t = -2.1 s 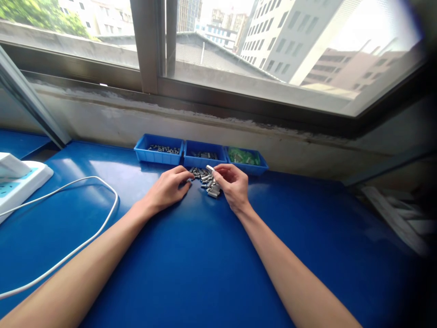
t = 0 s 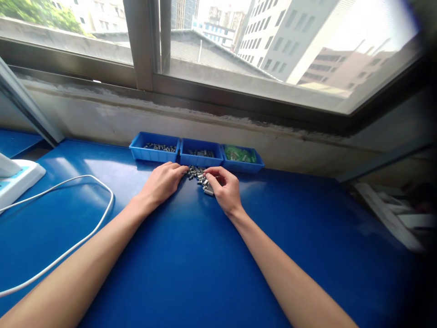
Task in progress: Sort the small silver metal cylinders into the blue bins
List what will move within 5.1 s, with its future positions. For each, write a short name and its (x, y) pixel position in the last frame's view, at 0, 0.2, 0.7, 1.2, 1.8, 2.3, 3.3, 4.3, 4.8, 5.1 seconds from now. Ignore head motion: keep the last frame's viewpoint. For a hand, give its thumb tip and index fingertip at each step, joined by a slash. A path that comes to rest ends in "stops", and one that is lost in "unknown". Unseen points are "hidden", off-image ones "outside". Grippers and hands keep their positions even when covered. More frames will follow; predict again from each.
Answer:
small silver metal cylinder: hidden (185, 163) (193, 171) (205, 148) hidden hidden hidden hidden hidden hidden
small silver metal cylinder: hidden hidden hidden hidden hidden hidden hidden hidden (188, 165) (162, 143)
left hand: (185, 174)/(190, 171) (187, 165)/(189, 161) (198, 164)/(194, 164) (194, 178)/(195, 176) (193, 185)/(195, 186) (191, 169)/(188, 161) (188, 178)/(195, 171) (188, 176)/(192, 175) (189, 165)/(189, 163) (166, 145)/(164, 142)
right hand: (207, 173)/(204, 173) (206, 173)/(204, 173) (196, 174)/(197, 170) (206, 149)/(208, 149) (206, 166)/(203, 163) (205, 167)/(202, 166) stops

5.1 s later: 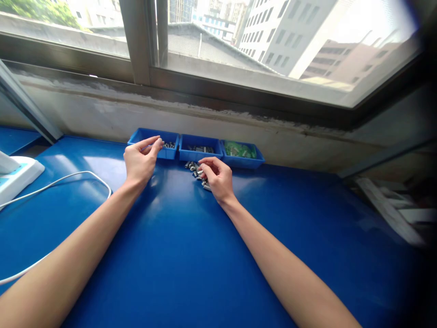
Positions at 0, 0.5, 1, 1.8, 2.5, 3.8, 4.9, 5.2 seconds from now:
left hand: (165, 141)/(163, 138) (170, 148)/(166, 133) (185, 168)/(192, 163) (189, 168)/(191, 166) (188, 158)/(183, 155) (185, 170)/(190, 169) (172, 145)/(172, 138) (188, 173)/(195, 167)

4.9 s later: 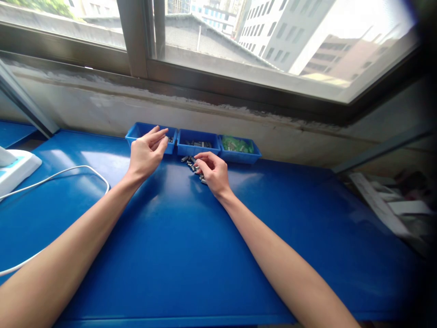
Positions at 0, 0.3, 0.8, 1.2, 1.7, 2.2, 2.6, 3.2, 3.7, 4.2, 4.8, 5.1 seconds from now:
small silver metal cylinder: hidden hidden hidden (186, 154) (166, 136) hidden hidden hidden hidden hidden hidden hidden
left hand: (170, 139)/(170, 133) (186, 167)/(193, 162) (184, 166)/(188, 167) (187, 154)/(186, 152) (170, 136)/(168, 137) (169, 137)/(170, 134) (188, 171)/(194, 169) (187, 157)/(187, 157) (191, 158)/(185, 150) (186, 149)/(184, 150) (185, 166)/(191, 166) (183, 162)/(191, 159)
right hand: (197, 160)/(195, 160) (199, 160)/(196, 159) (198, 160)/(196, 158) (198, 160)/(196, 159) (197, 160)/(195, 159) (197, 161)/(195, 160) (197, 161)/(195, 160) (197, 160)/(195, 160) (193, 160)/(194, 151) (190, 153)/(192, 152) (201, 149)/(199, 146) (199, 156)/(195, 153)

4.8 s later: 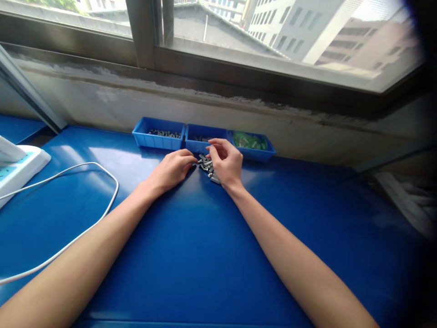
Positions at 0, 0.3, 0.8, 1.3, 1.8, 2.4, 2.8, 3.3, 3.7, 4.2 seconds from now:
small silver metal cylinder: hidden (201, 156) (191, 149) (167, 128) hidden hidden hidden hidden hidden hidden
small silver metal cylinder: hidden hidden hidden hidden hidden (195, 153) (174, 132) hidden hidden hidden
left hand: (194, 164)/(200, 163) (192, 159)/(200, 156) (195, 149)/(190, 147) (168, 128)/(170, 127) (200, 169)/(208, 165) (199, 156)/(197, 151) (178, 128)/(175, 132) (178, 129)/(179, 130) (203, 171)/(211, 166) (197, 163)/(200, 162)
right hand: (212, 145)/(209, 142) (209, 153)/(205, 150) (207, 153)/(204, 151) (207, 154)/(204, 153) (214, 150)/(211, 148) (213, 151)/(210, 150) stops

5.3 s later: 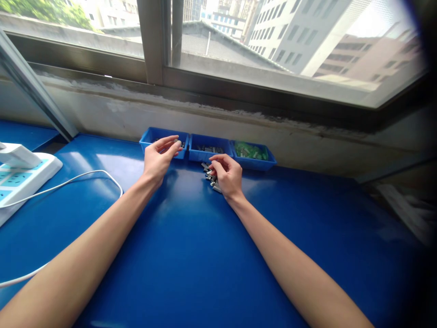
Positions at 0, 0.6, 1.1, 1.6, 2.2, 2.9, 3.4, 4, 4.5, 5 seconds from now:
small silver metal cylinder: hidden hidden hidden hidden (194, 172) (194, 172) (194, 172) (196, 167) (198, 162) (199, 160)
left hand: (183, 142)/(179, 138) (203, 173)/(210, 168) (207, 180)/(209, 175) (203, 176)/(202, 178) (200, 166)/(203, 159) (183, 141)/(179, 137) (189, 154)/(194, 155) (201, 177)/(202, 177) (201, 162)/(200, 163) (205, 161)/(199, 159)

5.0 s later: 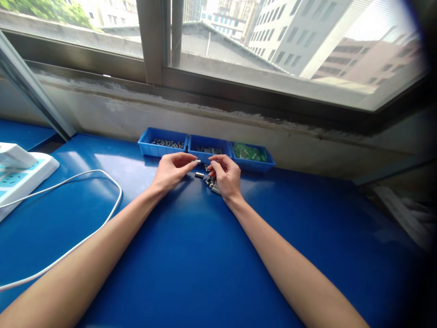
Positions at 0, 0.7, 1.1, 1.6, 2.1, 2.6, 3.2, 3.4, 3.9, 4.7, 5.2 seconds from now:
small silver metal cylinder: (198, 161) (200, 160) (218, 150) hidden hidden hidden hidden hidden hidden hidden hidden
small silver metal cylinder: hidden hidden hidden hidden hidden hidden hidden (216, 163) (199, 159) hidden hidden
left hand: (203, 162)/(197, 160) (202, 160)/(199, 161) (203, 169)/(204, 168) (200, 176)/(205, 171) (195, 175)/(203, 172) (212, 176)/(216, 176) (219, 175)/(221, 179) (219, 166)/(215, 165) (202, 162)/(199, 160) (195, 177)/(200, 174) (197, 174)/(196, 175)
right hand: (213, 162)/(209, 161) (203, 160)/(203, 162) (219, 149)/(219, 146) (222, 169)/(224, 170) (213, 173)/(209, 171) (224, 167)/(222, 173) (227, 163)/(224, 171) (228, 161)/(224, 165) (217, 167)/(213, 166) stops

